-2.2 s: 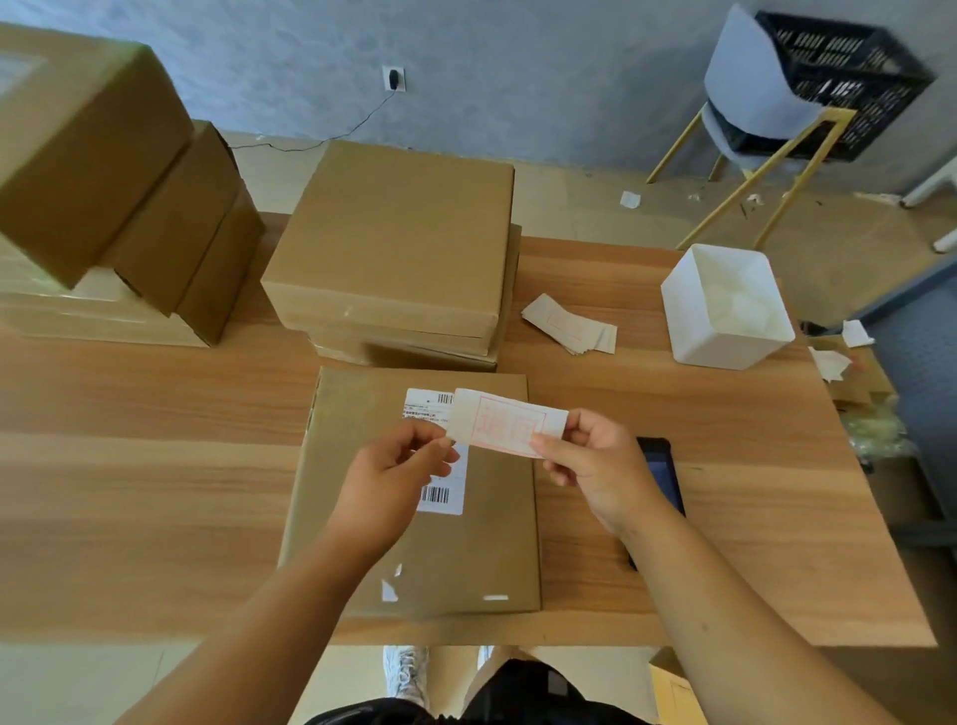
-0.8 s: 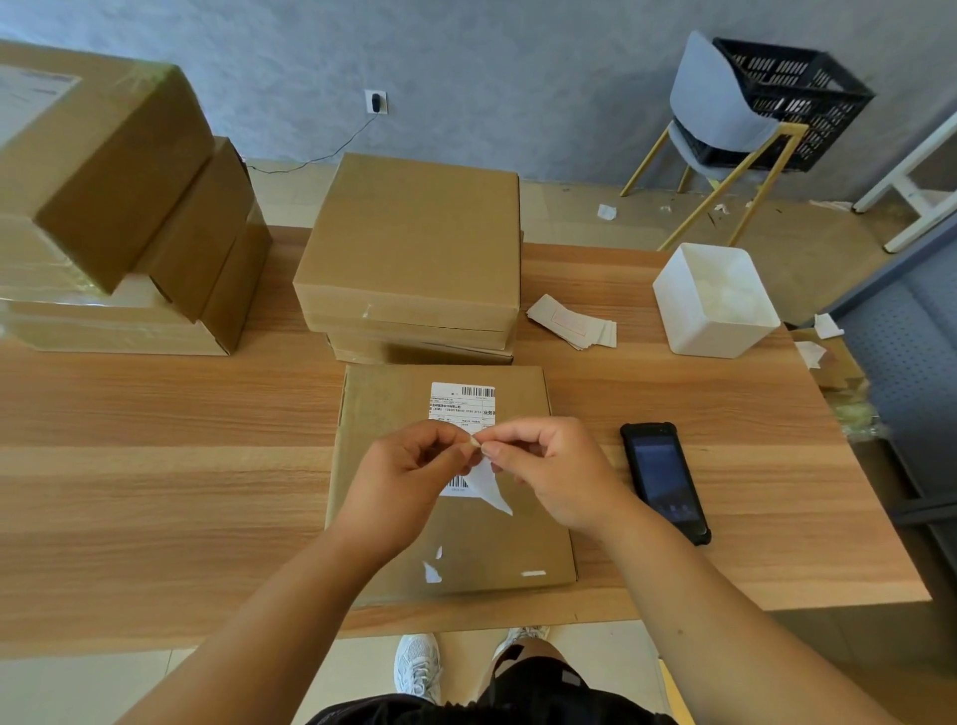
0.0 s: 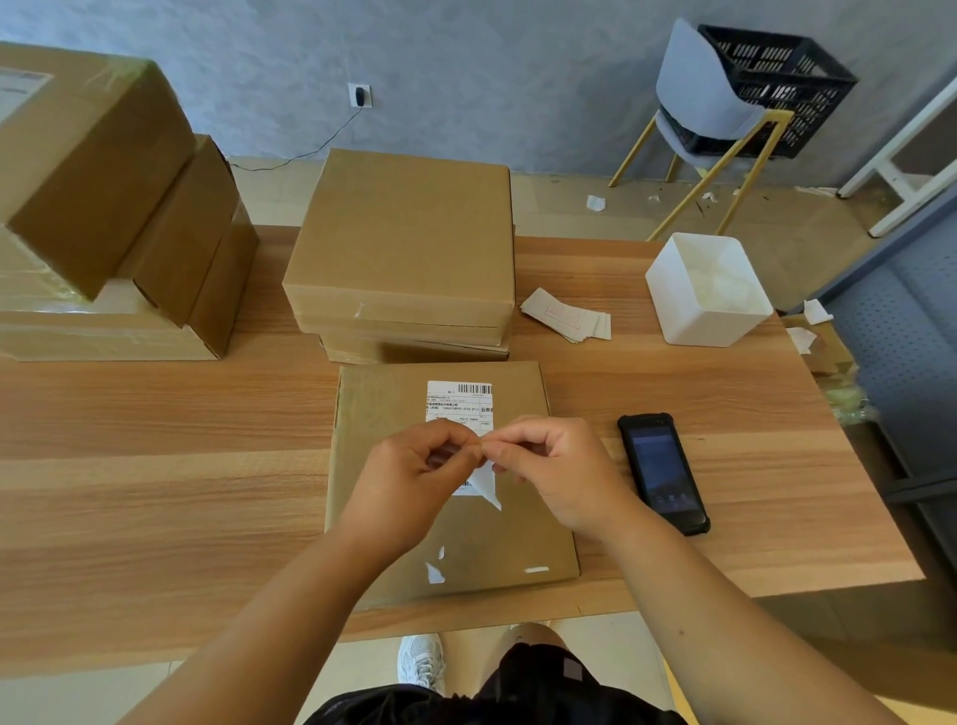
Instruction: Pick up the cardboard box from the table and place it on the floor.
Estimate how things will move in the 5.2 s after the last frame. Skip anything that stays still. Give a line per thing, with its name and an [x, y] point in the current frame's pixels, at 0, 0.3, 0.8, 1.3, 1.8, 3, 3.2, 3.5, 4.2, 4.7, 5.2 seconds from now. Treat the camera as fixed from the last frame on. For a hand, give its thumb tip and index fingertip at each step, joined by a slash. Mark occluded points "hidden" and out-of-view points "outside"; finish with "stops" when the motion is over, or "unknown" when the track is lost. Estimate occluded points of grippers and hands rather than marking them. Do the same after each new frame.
white sticker with red outline: [483, 475] [499, 482] [563, 457] [668, 374] [779, 331] [676, 355] [643, 365] [573, 406] [423, 505] [390, 532] [389, 539]
sticker backing paper: hidden hidden hidden [636, 373] [700, 287] hidden hidden hidden hidden hidden hidden
left hand: [479, 447]/[488, 458] [497, 446]/[507, 456] [561, 426]/[561, 445] [603, 382]/[614, 382] [684, 286]/[686, 285] [676, 350]/[679, 373] [639, 377]/[640, 392] [551, 419]/[549, 429] [348, 515]/[344, 508] [332, 539]/[323, 527] [341, 543]/[337, 539]
right hand: [482, 446]/[472, 443] [506, 439]/[495, 449] [567, 431]/[556, 433] [711, 364]/[702, 365] [813, 317]/[811, 325] [706, 376]/[706, 349] [669, 391]/[668, 359] [620, 394]/[627, 383] [463, 499]/[465, 481] [429, 534]/[431, 525] [429, 533]/[426, 534]

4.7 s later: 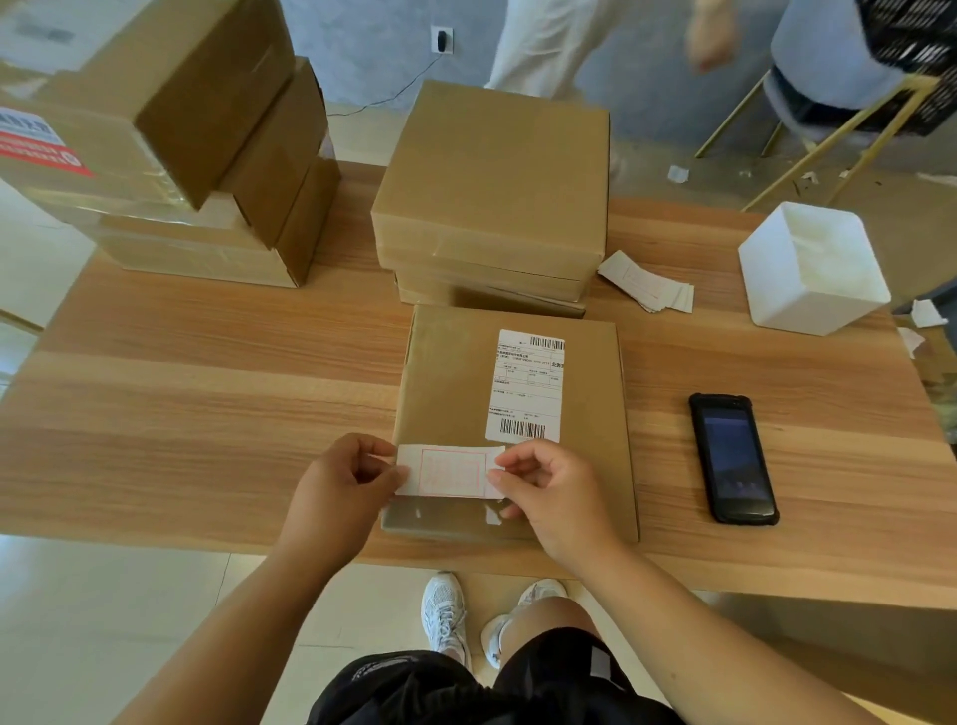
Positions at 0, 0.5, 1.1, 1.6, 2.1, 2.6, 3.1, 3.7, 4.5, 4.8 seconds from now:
cardboard box with shipping label and torn sticker marks: [513, 419] [513, 419] [513, 419] [513, 419] [494, 436] [262, 458] outside outside outside outside
white sticker with red outline: [450, 471] [448, 477] [450, 478] [446, 482] [443, 510] [200, 600] outside outside outside outside
left hand: [398, 466]/[391, 453] [405, 472]/[403, 467] [401, 489]/[408, 452] [417, 385]/[387, 387] [420, 419]/[401, 439] [100, 515]/[91, 508] outside outside outside outside
right hand: [491, 477]/[495, 468] [490, 477]/[487, 477] [497, 495]/[493, 460] [596, 386]/[629, 366] [574, 386]/[585, 414] [328, 390]/[357, 396] outside outside outside outside

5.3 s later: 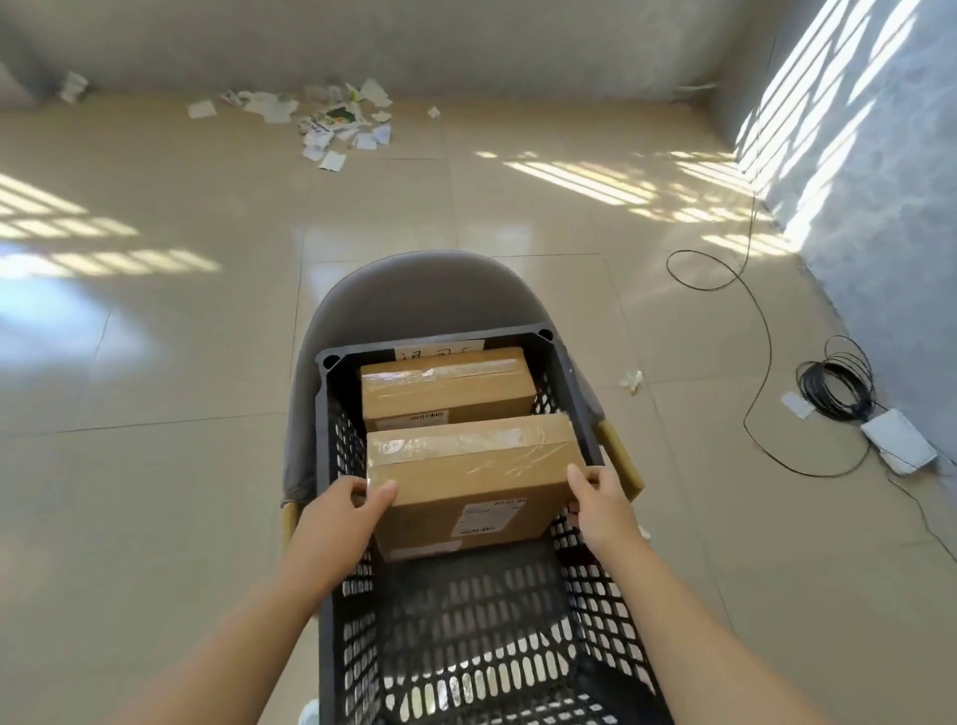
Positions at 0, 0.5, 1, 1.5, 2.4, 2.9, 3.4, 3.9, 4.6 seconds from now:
cardboard box with shipping label and torn sticker marks: [471, 486] [458, 468] [456, 456] [495, 445] [495, 445] hidden hidden hidden hidden
white sticker with red outline: [423, 550] [418, 537] [412, 524] [360, 604] hidden hidden hidden hidden hidden
left hand: [391, 480]/[377, 486] [391, 464]/[365, 447] [382, 470]/[366, 452] [349, 616]/[339, 593] unknown
right hand: [572, 463]/[570, 471] [539, 443]/[547, 445] [542, 444]/[556, 451] outside/[548, 705] unknown

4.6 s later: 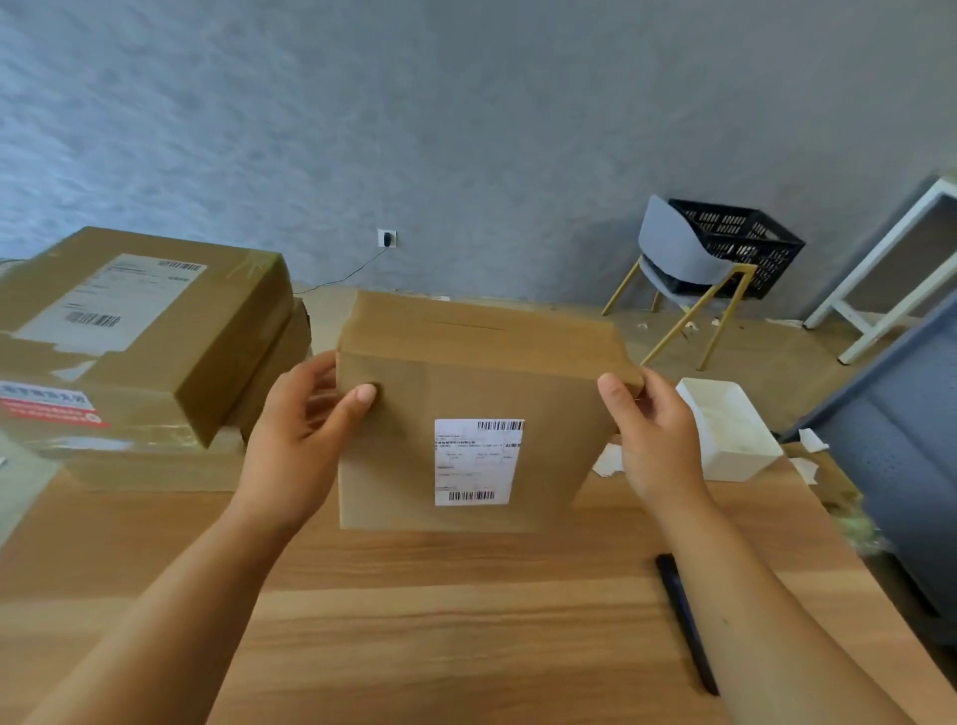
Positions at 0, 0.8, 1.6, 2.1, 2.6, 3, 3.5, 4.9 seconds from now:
cardboard box with shipping label: [478, 419] [440, 692] [467, 623] stops
black handheld scanner: [685, 620] [685, 620] [699, 604] [691, 615] [671, 573] [618, 650] [626, 710] [714, 636]
left hand: [365, 389]/[357, 353] [350, 647]/[334, 592] [522, 611]/[514, 582] [563, 616]/[537, 567] [513, 633]/[505, 605] [422, 708]/[403, 653] [418, 699]/[399, 640] [550, 643]/[536, 612]
right hand: [607, 375]/[597, 364] [513, 606]/[534, 558] [674, 614]/[688, 588] [658, 625]/[716, 590] [650, 608]/[684, 551] [645, 720]/[639, 626] outside/[632, 674] [667, 613]/[719, 580]

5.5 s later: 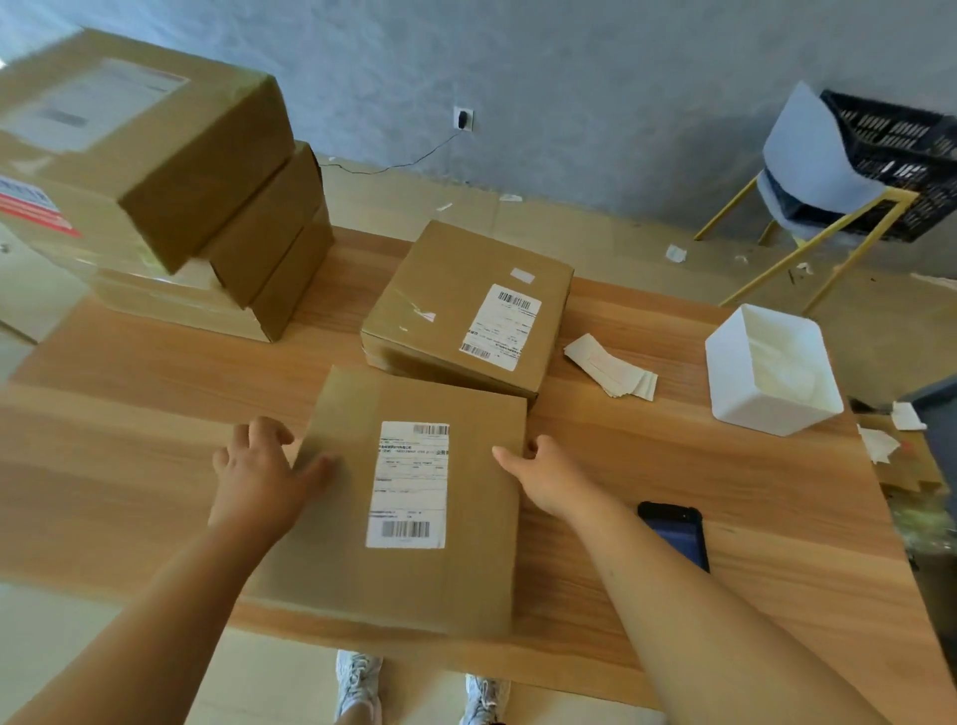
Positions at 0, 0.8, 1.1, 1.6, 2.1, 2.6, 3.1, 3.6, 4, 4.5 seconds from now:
cardboard box with shipping label: [401, 498] [281, 505] outside outside outside outside outside outside outside outside
left hand: [329, 457]/[286, 443] [183, 478]/[151, 438] outside outside outside outside outside outside outside outside
right hand: [493, 443]/[523, 440] [418, 400]/[426, 405] [138, 401]/[170, 400] outside outside outside outside outside outside outside

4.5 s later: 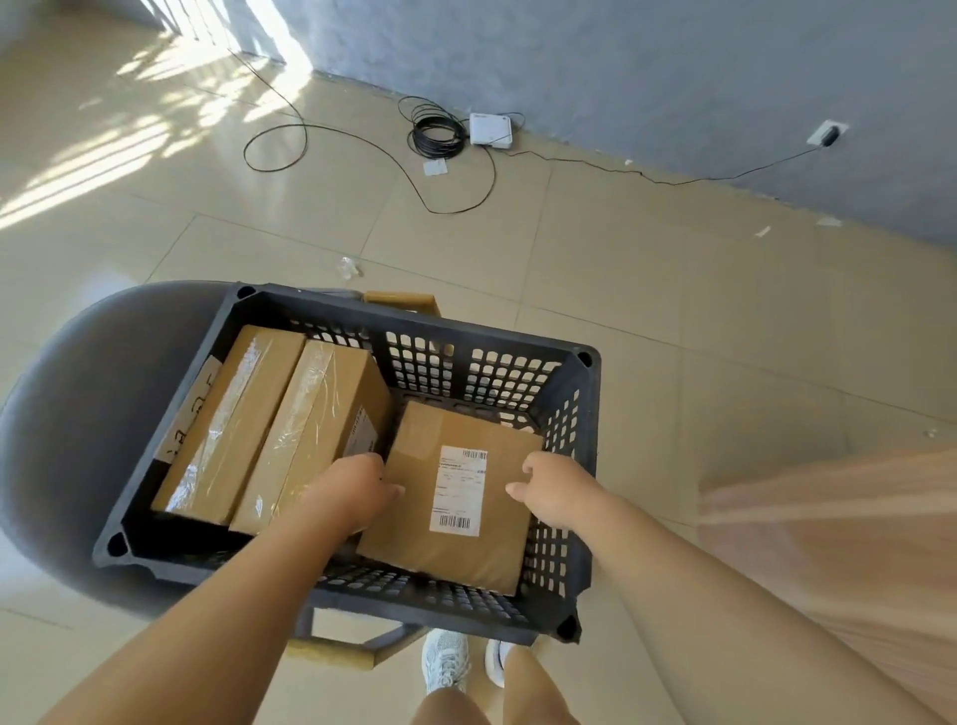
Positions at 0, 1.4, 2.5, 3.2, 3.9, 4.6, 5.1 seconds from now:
left hand: [400, 480]/[384, 476] outside outside outside outside outside outside
right hand: [507, 479]/[521, 473] outside outside outside outside outside outside

